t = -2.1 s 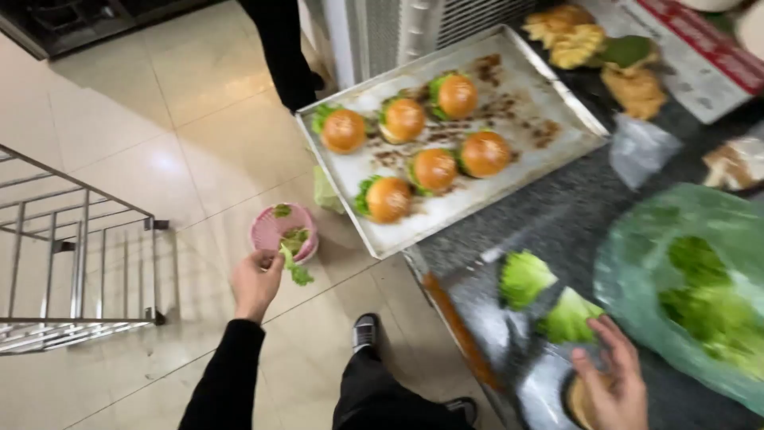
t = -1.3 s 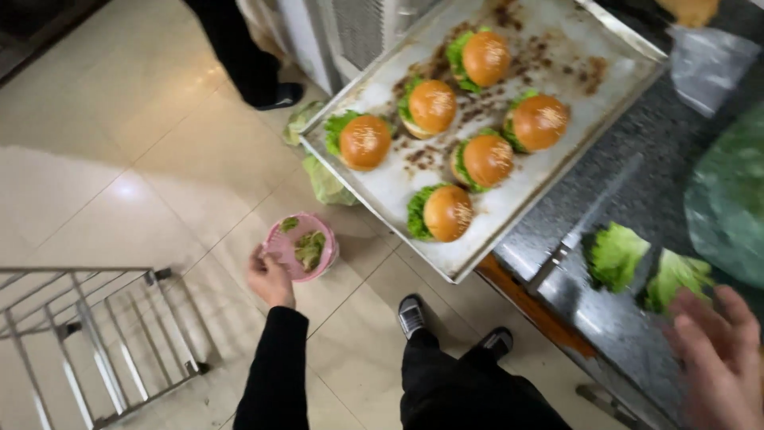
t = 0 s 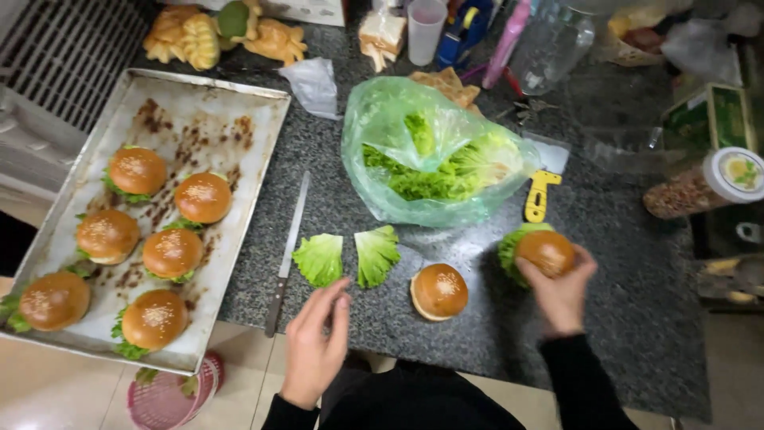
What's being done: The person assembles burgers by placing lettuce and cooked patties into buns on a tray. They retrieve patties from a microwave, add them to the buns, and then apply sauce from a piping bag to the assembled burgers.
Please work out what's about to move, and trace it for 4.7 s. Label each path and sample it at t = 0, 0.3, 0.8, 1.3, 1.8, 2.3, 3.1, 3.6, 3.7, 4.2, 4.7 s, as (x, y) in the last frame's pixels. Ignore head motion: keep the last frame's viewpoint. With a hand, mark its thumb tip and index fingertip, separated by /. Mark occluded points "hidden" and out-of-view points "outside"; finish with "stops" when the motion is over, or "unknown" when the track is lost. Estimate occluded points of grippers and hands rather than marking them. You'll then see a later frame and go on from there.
sesame burger bun: (546, 254) (454, 265) (380, 270) (382, 255) (357, 274) (321, 281) (255, 294) (377, 253) (403, 255) (427, 256) (405, 250)
crumpled lettuce piece: (512, 251) (428, 261) (382, 279) (392, 263) (360, 261) (239, 343) (188, 383) stops
green lettuce leaf half: (319, 258) (319, 258) (319, 258) (319, 258) (319, 258) (319, 258) (319, 258) (319, 258) (319, 258) (338, 274) (361, 271)
left hand: (344, 303)/(351, 281) (372, 271)/(371, 248) (328, 258)/(337, 260) (357, 314)/(347, 285) (273, 285)/(274, 282) (139, 395)/(143, 393) outside (237, 309)/(240, 297) (289, 282)/(280, 262) (331, 265)/(325, 264) (354, 253)/(344, 229)
right hand: (520, 261)/(571, 248) (437, 297)/(470, 232) (380, 298)/(384, 237) (395, 264)/(386, 231) (379, 282)/(365, 243) (355, 278)/(337, 245) (283, 284)/(275, 260) (409, 260)/(402, 228) (435, 263)/(429, 229) (456, 267)/(452, 233) (416, 262)/(408, 233)

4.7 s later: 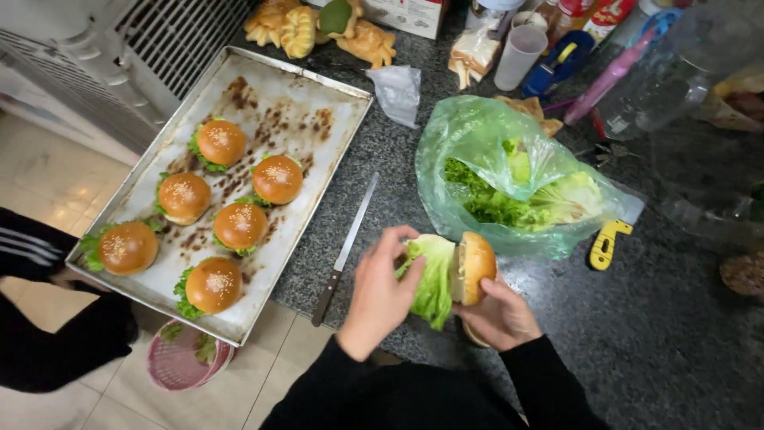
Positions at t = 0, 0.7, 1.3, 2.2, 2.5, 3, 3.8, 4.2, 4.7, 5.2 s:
sesame burger bun: (469, 268) (458, 276) (445, 292) (616, 297) (609, 296) (613, 299) stops
sesame burger bun: (475, 334) (475, 334) (475, 334) (475, 334) (475, 334) (475, 334) (480, 313) (482, 316) (484, 314) (491, 298)
green lettuce leaf half: (431, 279) (420, 272) (415, 276) (568, 288) (567, 289) (573, 294) (581, 297) stops
green lettuce leaf half: (433, 261) (433, 261) (433, 261) (433, 261) (433, 261) (433, 261) (433, 261) (415, 267) (401, 261) (420, 250)
left hand: (427, 260)/(422, 235) (440, 310)/(431, 258) (398, 295)/(388, 283) (389, 295)/(384, 276) (402, 300)/(396, 278) (407, 296)/(406, 281) (424, 277)/(405, 270) (402, 258)/(404, 250) (387, 262)/(367, 256) (419, 256)/(409, 247)
right hand: (477, 281)/(469, 250) (463, 299)/(459, 248) (446, 312)/(456, 267) (602, 294)/(630, 287) (597, 296)/(612, 289) (607, 299)/(649, 298) (464, 345)/(499, 287) (464, 345)/(496, 287) (468, 338)/(498, 285) (501, 322)/(515, 272)

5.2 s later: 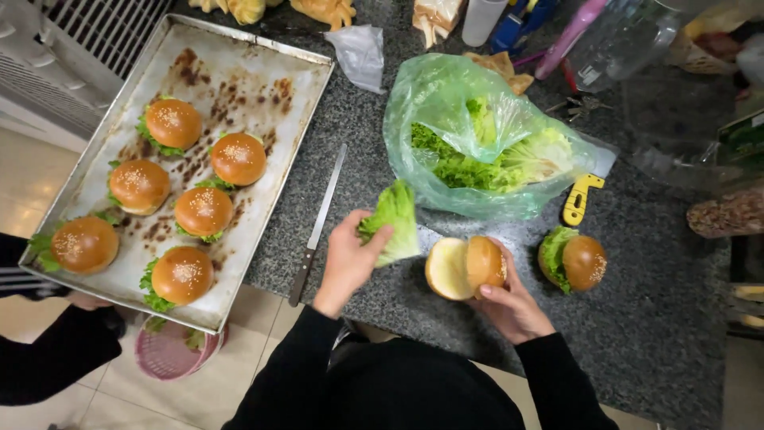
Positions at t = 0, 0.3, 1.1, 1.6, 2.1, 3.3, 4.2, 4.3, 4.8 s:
sesame burger bun: (467, 266) (470, 261) (467, 263) (456, 271) (537, 313) (525, 306) (525, 306) hidden hidden
green lettuce leaf half: (393, 223) (431, 253) (438, 259) (424, 266) (502, 300) (493, 301) (493, 301) hidden hidden
green plastic bag of lettuce: (483, 140) (483, 140) (483, 140) (483, 140) (483, 140) (485, 138) (447, 242) (421, 304) outside
left hand: (392, 230)/(382, 222) (443, 257)/(431, 243) (423, 265)/(403, 234) (386, 255)/(389, 246) (376, 269)/(373, 252) (470, 193)/(461, 149) (444, 103)/(462, 54) (458, 322)/(387, 155) outside
right hand: (477, 289)/(490, 238) (480, 283)/(479, 238) (470, 290)/(477, 235) (468, 283)/(477, 237) (542, 322)/(568, 303) (537, 207)/(532, 185) (494, 101)/(483, 75) (441, 146)/(425, 125) outside

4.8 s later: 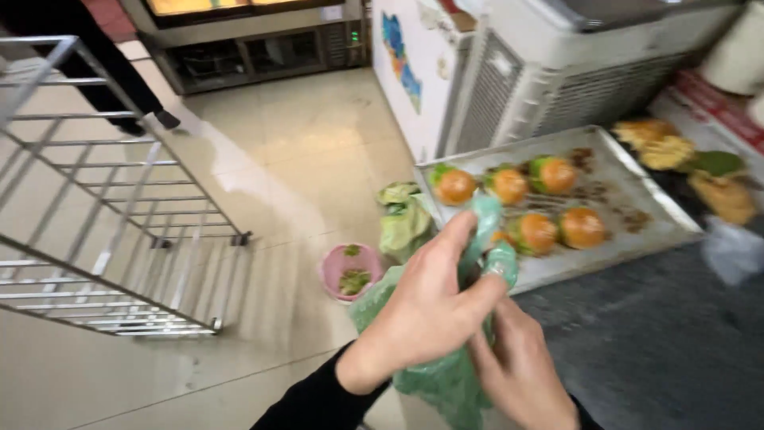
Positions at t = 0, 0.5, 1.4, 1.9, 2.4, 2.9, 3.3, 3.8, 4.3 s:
green plastic bag of lettuce: (436, 346) (266, 274) (194, 82) (170, 14) outside outside outside outside outside
sliding glass fridge door: (203, 6) (203, 6) (203, 6) (203, 6) (203, 6) (203, 6) (203, 6) outside outside
left hand: (490, 278)/(478, 256) (253, 225)/(264, 219) (229, 108)/(225, 97) outside/(178, 7) outside/(168, 4) outside (134, 0)/outside outside/(86, 1) outside/(94, 6)
right hand: (466, 320)/(466, 310) (279, 272)/(287, 236) (171, 79)/(184, 64) outside outside outside outside outside outside

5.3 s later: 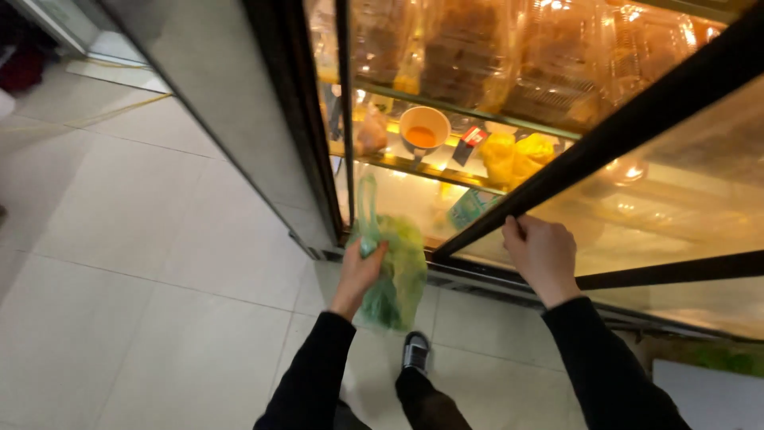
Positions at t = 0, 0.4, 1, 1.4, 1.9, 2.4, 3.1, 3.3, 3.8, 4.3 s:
green plastic bag of lettuce: (389, 269) (402, 204) (386, 189) (386, 189) hidden hidden hidden hidden hidden hidden
sliding glass fridge door: (657, 197) (703, 221) (663, 168) (593, 127) (525, 142) (462, 179) hidden hidden hidden hidden
left hand: (392, 244)/(386, 243) (395, 194)/(383, 207) (410, 235)/(371, 224) (353, 313)/(327, 307) (205, 357)/(190, 340) (69, 335)/(83, 318) outside outside outside outside
right hand: (506, 224)/(513, 246) (522, 233)/(531, 256) (476, 216)/(481, 235) (405, 203)/(407, 214) (366, 195)/(374, 192) (335, 237)/(350, 243) outside outside outside outside

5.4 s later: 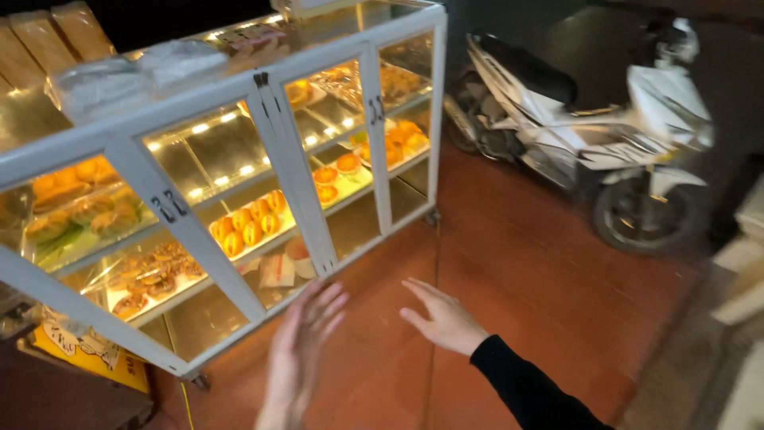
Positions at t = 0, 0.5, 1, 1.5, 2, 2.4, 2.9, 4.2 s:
left hand: (298, 303)/(324, 281) (323, 139)/(333, 137) outside outside outside outside outside outside
right hand: (402, 311)/(405, 281) (421, 145)/(418, 137) (462, 35)/(460, 26) outside outside outside outside outside

